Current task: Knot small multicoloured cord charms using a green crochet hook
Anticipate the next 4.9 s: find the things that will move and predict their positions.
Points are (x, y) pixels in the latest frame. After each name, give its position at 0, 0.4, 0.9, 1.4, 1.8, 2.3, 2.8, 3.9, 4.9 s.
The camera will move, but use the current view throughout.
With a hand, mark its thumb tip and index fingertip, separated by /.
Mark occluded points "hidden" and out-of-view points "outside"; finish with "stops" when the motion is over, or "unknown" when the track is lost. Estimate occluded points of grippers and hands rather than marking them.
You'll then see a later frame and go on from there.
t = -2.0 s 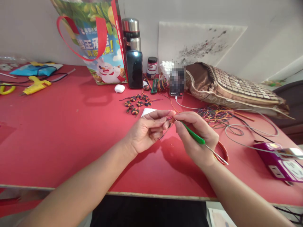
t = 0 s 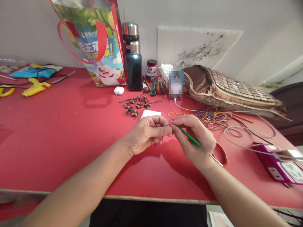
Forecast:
green crochet hook: (191, 137) (192, 141) (192, 135) (197, 130) (201, 128) (201, 129) (209, 126) (190, 135) (192, 132)
multicoloured cord charm with trailing cord: (171, 128) (170, 124) (169, 121) (166, 122) (166, 128) (169, 126) (170, 127) (167, 120) (165, 119)
left hand: (177, 128)/(167, 129) (173, 118)/(170, 122) (170, 119)/(167, 117) (169, 121)/(171, 116) (166, 118)/(162, 123) (170, 121)/(174, 116) (172, 124)/(180, 117) (170, 116)/(171, 105) (168, 117)/(172, 107)
right hand: (173, 127)/(173, 126) (173, 127)/(172, 125) (174, 127)/(176, 121) (180, 126)/(179, 121) (186, 125)/(182, 124) (186, 125)/(182, 126) (188, 123)/(188, 126) (174, 130)/(169, 123) (177, 125)/(171, 121)

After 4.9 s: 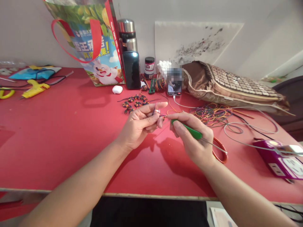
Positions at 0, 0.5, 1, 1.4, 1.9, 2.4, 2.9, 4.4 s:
green crochet hook: (188, 130) (200, 125) (191, 123) (187, 125) (188, 129) (185, 131) (189, 130) (200, 126)
multicoloured cord charm with trailing cord: (161, 117) (161, 124) (163, 118) (162, 118) (163, 118) (168, 119) (161, 117) (160, 126)
left hand: (164, 115)/(168, 105) (161, 120)/(169, 110) (162, 118)/(166, 110) (161, 118)/(167, 106) (162, 121)/(169, 101) (161, 121)/(166, 101) (154, 119)/(165, 101) (151, 126)/(176, 112)
right hand: (174, 123)/(167, 119) (183, 122)/(178, 121) (180, 117)/(175, 114) (173, 119)/(168, 113) (174, 121)/(168, 117) (172, 123)/(169, 116) (176, 123)/(174, 116) (189, 120)/(183, 121)

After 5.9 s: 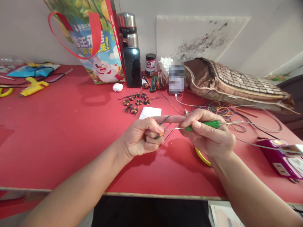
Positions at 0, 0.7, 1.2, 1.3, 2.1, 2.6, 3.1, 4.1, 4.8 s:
green crochet hook: (204, 126) (204, 125) (204, 125) (203, 125) (204, 126) (202, 125) (195, 121) (198, 119) (202, 120)
multicoloured cord charm with trailing cord: (160, 134) (161, 132) (161, 133) (161, 132) (161, 133) (163, 130) (166, 123) (169, 121) (166, 121)
left hand: (161, 134)/(188, 118) (160, 132)/(187, 113) (160, 133)/(185, 112) (160, 132)/(185, 112) (160, 132)/(187, 111) (165, 129)/(185, 114) (168, 124)/(181, 109) (175, 119)/(175, 107) (174, 116)/(169, 105)
right hand: (192, 123)/(186, 126) (191, 121)/(186, 124) (192, 122)/(187, 126) (192, 121)/(187, 125) (192, 122)/(188, 126) (193, 121)/(187, 124) (188, 114)/(183, 117) (189, 115)/(184, 117) (191, 113)/(187, 117)

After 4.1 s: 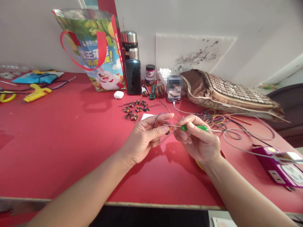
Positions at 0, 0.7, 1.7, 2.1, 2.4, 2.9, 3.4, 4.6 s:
green crochet hook: (195, 128) (198, 128) (200, 129) (200, 129) (199, 130) (199, 131) (198, 131) (191, 133)
multicoloured cord charm with trailing cord: (169, 129) (165, 128) (164, 128) (163, 128) (162, 128) (162, 127) (162, 128) (164, 129)
left hand: (174, 128)/(173, 116) (172, 124)/(168, 113) (170, 123)/(165, 113) (169, 123)/(164, 113) (169, 123)/(163, 113) (169, 123)/(163, 113) (168, 124)/(164, 114) (172, 122)/(159, 104)
right hand: (187, 123)/(182, 126) (188, 122)/(185, 126) (187, 122)/(185, 126) (186, 122)/(185, 125) (186, 124)/(184, 126) (185, 125)/(182, 127) (184, 125)/(182, 127) (177, 127)/(174, 125)

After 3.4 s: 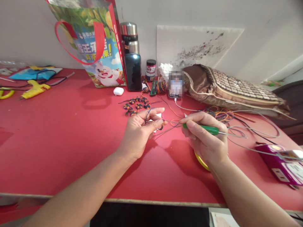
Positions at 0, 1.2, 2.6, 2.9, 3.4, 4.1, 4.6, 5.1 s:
green crochet hook: (201, 129) (193, 130) (201, 129) (200, 129) (201, 127) (197, 129) stops
multicoloured cord charm with trailing cord: (162, 125) (165, 126) (165, 125) (165, 125) (170, 123) (166, 121) (165, 122) (163, 122)
left hand: (169, 121)/(165, 110) (173, 118)/(160, 100) (172, 117)/(151, 94) (174, 118)/(151, 96) (175, 123)/(159, 96) (168, 117)/(151, 95) stops
right hand: (186, 122)/(184, 124) (179, 124)/(176, 122) (184, 122)/(183, 123) (183, 123)/(183, 123) (185, 120)/(184, 121) (183, 122)/(181, 123) (182, 124)/(178, 122) (183, 124)/(179, 124)

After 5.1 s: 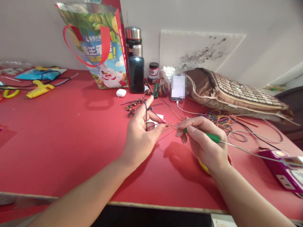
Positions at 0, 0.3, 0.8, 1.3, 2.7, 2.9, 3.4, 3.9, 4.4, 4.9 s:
green crochet hook: (202, 134) (199, 145) (204, 139) (207, 130) (210, 131) (208, 131) (207, 132) (206, 133) (205, 133) (193, 133)
multicoloured cord charm with trailing cord: (166, 125) (167, 125) (167, 128) (169, 132) (171, 129) (171, 130) (171, 132) (171, 134) (172, 135) (171, 131)
left hand: (171, 122)/(156, 98) (172, 122)/(154, 99) (171, 127)/(161, 101) (176, 129)/(163, 109) (175, 127)/(167, 108) (175, 128)/(167, 111) (176, 130)/(167, 113) (179, 131)/(168, 113) (180, 132)/(170, 114) (177, 130)/(151, 100)
right hand: (187, 127)/(182, 127) (181, 134)/(174, 132) (188, 124)/(180, 135) (196, 112)/(186, 127) (195, 122)/(192, 124) (193, 124)/(190, 125) (191, 125)/(189, 127) (190, 125)/(188, 128) (190, 126)/(188, 129) (182, 126)/(176, 125)

